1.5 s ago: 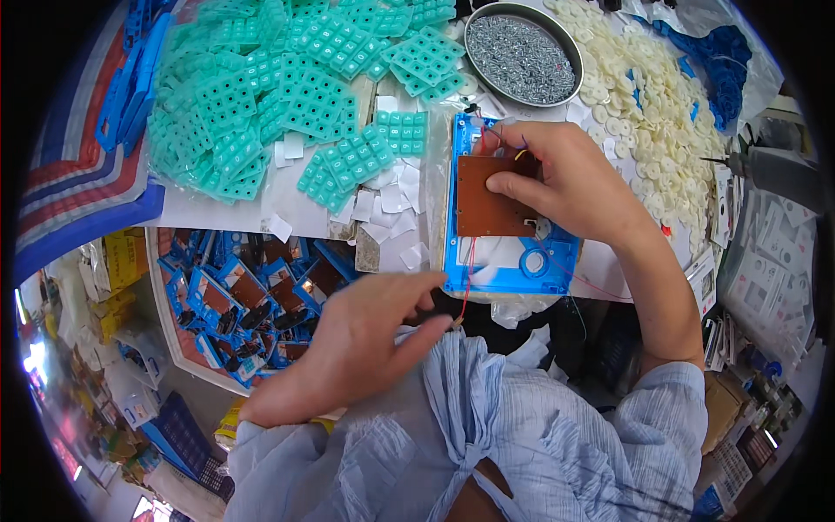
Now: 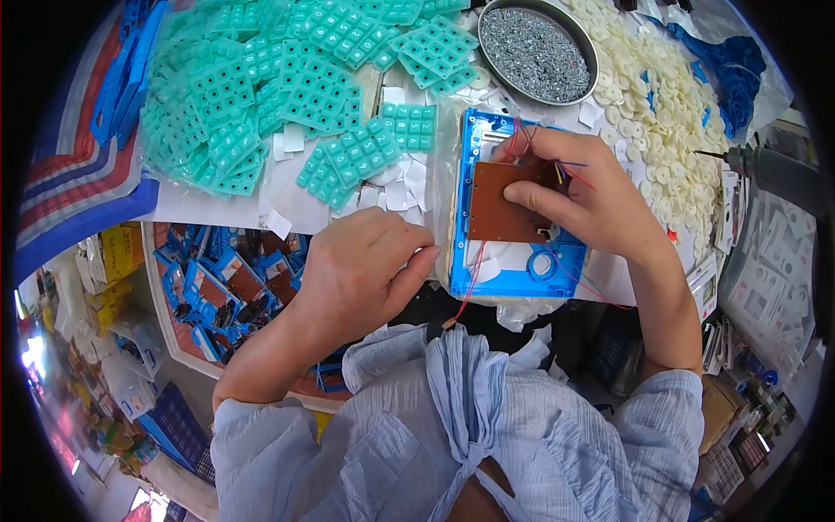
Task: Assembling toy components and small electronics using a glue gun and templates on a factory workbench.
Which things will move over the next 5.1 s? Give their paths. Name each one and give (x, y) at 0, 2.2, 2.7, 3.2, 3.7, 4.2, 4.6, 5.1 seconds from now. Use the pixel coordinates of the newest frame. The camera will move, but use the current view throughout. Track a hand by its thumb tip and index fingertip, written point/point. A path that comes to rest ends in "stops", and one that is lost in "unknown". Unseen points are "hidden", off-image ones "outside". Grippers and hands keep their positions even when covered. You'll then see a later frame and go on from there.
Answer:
dark gray electric screwdriver: (780, 175) (745, 109) (743, 302) (746, 369) (757, 324) (730, 273) (725, 255) (713, 229)
left hand: (423, 252)/(422, 247) (557, 35)/(555, 33) (565, 278)/(563, 275) (557, 295)/(561, 281) (514, 53)/(515, 44) (530, 26)/(511, 18) (530, 68)/(527, 55) (484, 269)/(477, 263)

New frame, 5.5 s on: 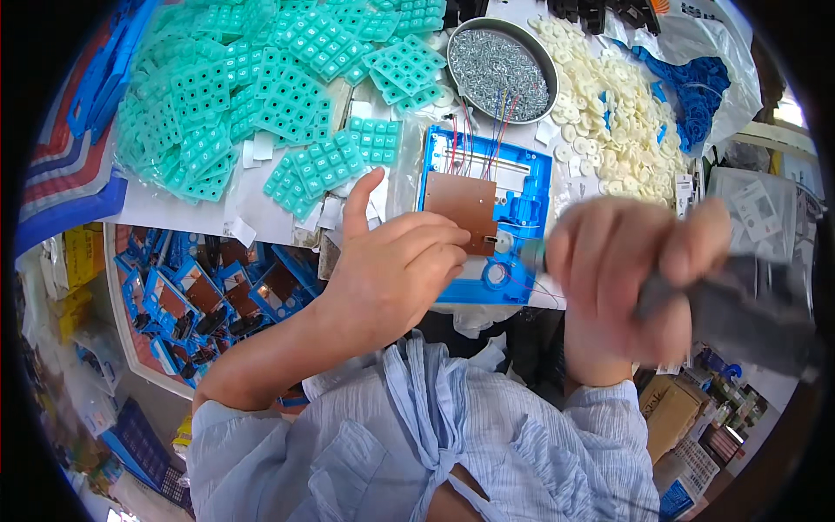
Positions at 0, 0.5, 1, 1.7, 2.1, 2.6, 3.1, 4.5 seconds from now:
dark gray electric screwdriver: (691, 300) (677, 346) (655, 307) (679, 332) (663, 281) (647, 234) (735, 153) (712, 240)
tiny circuit board on red wires: (408, 325) (408, 325) (408, 325) hidden hidden hidden hidden (446, 254)
left hand: (451, 273)/(450, 266) (466, 285)/(461, 276) (394, 233)/(378, 246) (437, 266)/(441, 258) (438, 265)/(434, 236) (434, 283)/(423, 242) (389, 266)/(386, 255) (439, 266)/(438, 253)
right hand: (646, 308)/(659, 251) (636, 411)/(650, 331) (583, 334)/(598, 260) (590, 398)/(611, 309) (583, 295)/(588, 218) (427, 205)/(489, 181) (651, 211)/(706, 107) (466, 264)/(473, 251)

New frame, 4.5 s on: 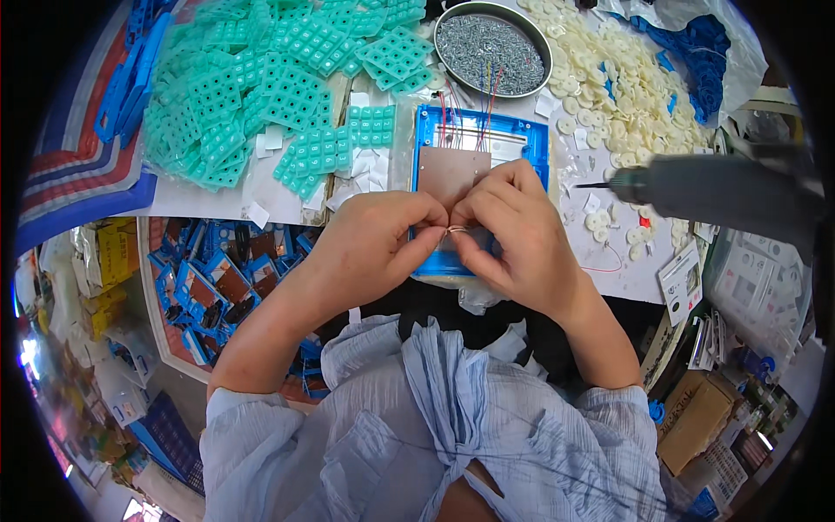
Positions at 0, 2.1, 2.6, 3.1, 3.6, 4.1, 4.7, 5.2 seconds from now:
tiny circuit board on red wires: (447, 230) (445, 219) (466, 232) (458, 235) (460, 237) (449, 243) hidden hidden
left hand: (437, 239)/(437, 226) (429, 231)/(429, 222) (451, 248)/(456, 238) (441, 235)/(444, 226) (445, 233)/(449, 218) (443, 230)/(443, 226) (441, 243)/(442, 231) (435, 241)/(448, 211)
right hand: (465, 236)/(468, 221) (469, 229)/(470, 213) (476, 256)/(479, 232) (470, 249)/(473, 240) (472, 253)/(474, 240) (477, 257)/(466, 243) (487, 272)/(474, 241) (490, 277)/(473, 242)

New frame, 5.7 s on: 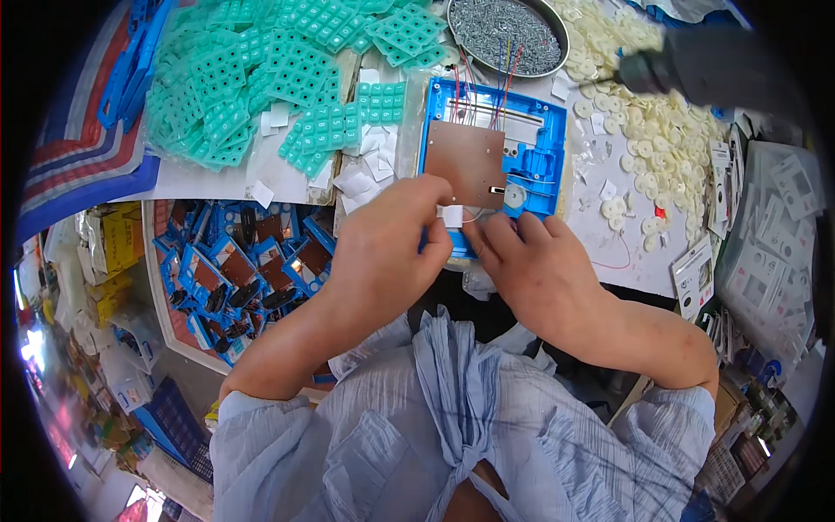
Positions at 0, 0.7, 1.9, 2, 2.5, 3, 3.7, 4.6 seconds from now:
long thin red wire: (620, 265) hidden (507, 243) (508, 246) (495, 247) (497, 242) (550, 242) (561, 289)
left hand: (424, 223)/(434, 198) (394, 215)/(385, 214) (409, 273)/(438, 224) (408, 272)/(438, 225) (406, 258)/(436, 225) (406, 260)/(437, 226) (450, 301)/(484, 263) (485, 299)/(508, 266)
right hand: (506, 265)/(480, 220) (479, 264)/(445, 210) (535, 267)/(539, 260) (535, 272)/(538, 264) (534, 274)/(535, 264) (537, 287)/(538, 267) (557, 268)/(564, 241) (541, 223)/(555, 213)

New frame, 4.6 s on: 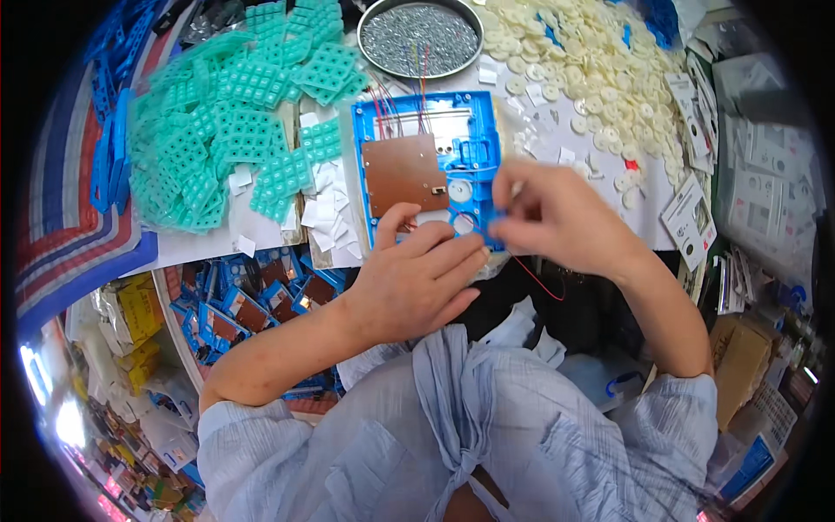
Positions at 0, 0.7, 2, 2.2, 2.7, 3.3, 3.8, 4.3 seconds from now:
left hand: (465, 295)/(478, 259) (395, 98)/(389, 83) (400, 95)/(395, 86) (434, 110)/(433, 100) (448, 141)/(448, 132) (445, 125)/(440, 123) (445, 150)/(450, 143) (443, 151)/(451, 139)
right hand: (497, 211)/(511, 197) (426, 186)/(428, 174) (427, 146)/(433, 144) (432, 198)/(432, 173) (487, 152)/(489, 138) (471, 189)/(473, 180) (472, 193)/(472, 181) (480, 174)/(479, 168)

